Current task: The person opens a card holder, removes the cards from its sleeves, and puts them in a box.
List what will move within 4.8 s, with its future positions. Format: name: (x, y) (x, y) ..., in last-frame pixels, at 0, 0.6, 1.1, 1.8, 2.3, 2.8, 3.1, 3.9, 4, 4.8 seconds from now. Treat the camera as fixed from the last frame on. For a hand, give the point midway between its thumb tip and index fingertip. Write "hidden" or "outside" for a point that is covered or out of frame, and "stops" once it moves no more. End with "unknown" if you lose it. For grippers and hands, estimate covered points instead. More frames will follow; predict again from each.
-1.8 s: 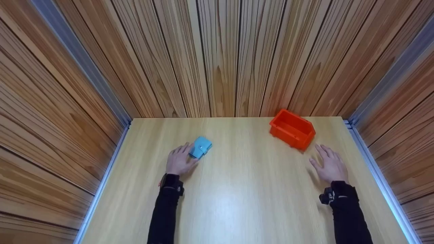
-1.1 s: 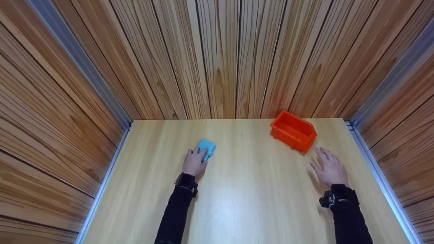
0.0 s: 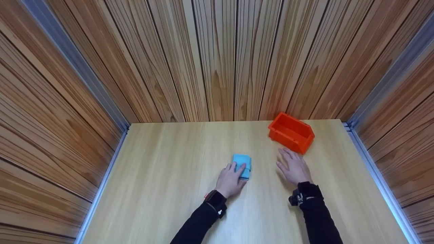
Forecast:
left hand: (249, 172) (251, 172) (238, 168) (240, 169) (240, 171) (240, 171) (240, 170) (240, 169) (240, 169) (254, 171)
right hand: (282, 156) (271, 157) (252, 165) (249, 166) (248, 166) (251, 167) (263, 166) (271, 171) stops

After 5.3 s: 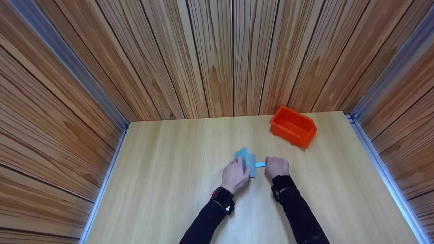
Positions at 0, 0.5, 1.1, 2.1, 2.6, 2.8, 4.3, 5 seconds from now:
light blue card holder: (246, 163) (241, 165) (237, 165) stops
yellow card: hidden (244, 164) (244, 164) (244, 164) (244, 164) (244, 164) (239, 164) (224, 161)
left hand: (247, 163) (230, 163) (222, 170) (227, 163) (239, 167) (239, 167) (237, 164) (221, 162)
right hand: (273, 167) (273, 167) (273, 167) (260, 156) (252, 165) stops

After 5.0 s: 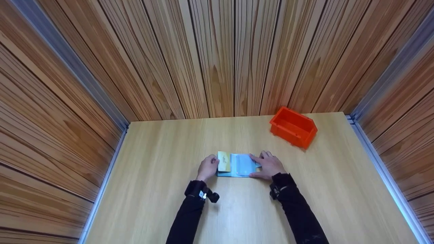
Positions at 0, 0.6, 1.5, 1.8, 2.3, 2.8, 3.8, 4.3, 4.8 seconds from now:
yellow card: (224, 161) (226, 161) (245, 146) (247, 147) (257, 137) (282, 120) (307, 129) (305, 134) (305, 135)
left hand: (222, 162) (223, 161) (242, 147) (244, 149) (231, 158) (230, 163) stops
right hand: (253, 166) (252, 166) (254, 146) (255, 147) (266, 138) (292, 121) (315, 133) (310, 138) (309, 139)

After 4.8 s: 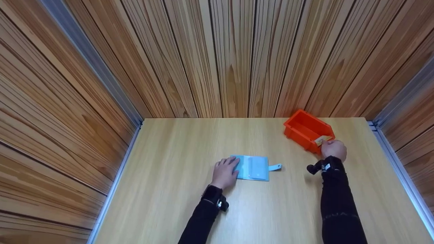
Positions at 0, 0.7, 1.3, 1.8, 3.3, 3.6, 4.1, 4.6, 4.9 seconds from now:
right hand: (326, 145) (324, 147) (326, 144) (278, 153) (264, 167) (258, 167) (254, 170) (258, 166) (266, 162)

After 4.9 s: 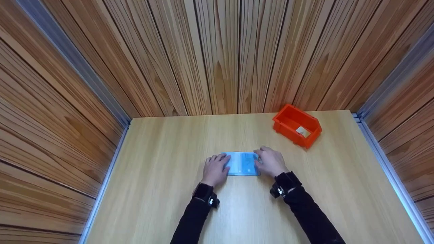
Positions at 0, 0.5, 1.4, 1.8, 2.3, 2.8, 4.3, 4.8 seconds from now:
blue card: (248, 163) (248, 163) (248, 163) (248, 164) (247, 163) (240, 162) (247, 154) (261, 142)
left hand: (233, 161) (233, 161) (244, 162) (242, 165) (245, 164) (237, 162) (243, 157) (234, 160)
right hand: (257, 157) (255, 163) (256, 163) (256, 164) (256, 164) (256, 164) (255, 159) (269, 145)

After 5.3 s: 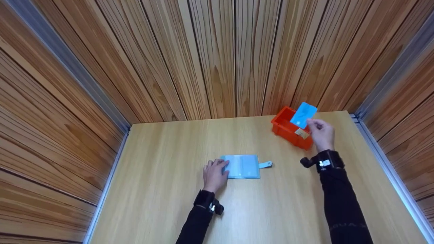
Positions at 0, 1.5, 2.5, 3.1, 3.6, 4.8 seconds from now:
blue card: (304, 115) (300, 131) (304, 134) stops
left hand: (232, 166) (232, 166) (232, 166) (232, 166) (232, 166) (229, 157)
right hand: (310, 122) (308, 139) (309, 138) (263, 148) (255, 166) (247, 163)

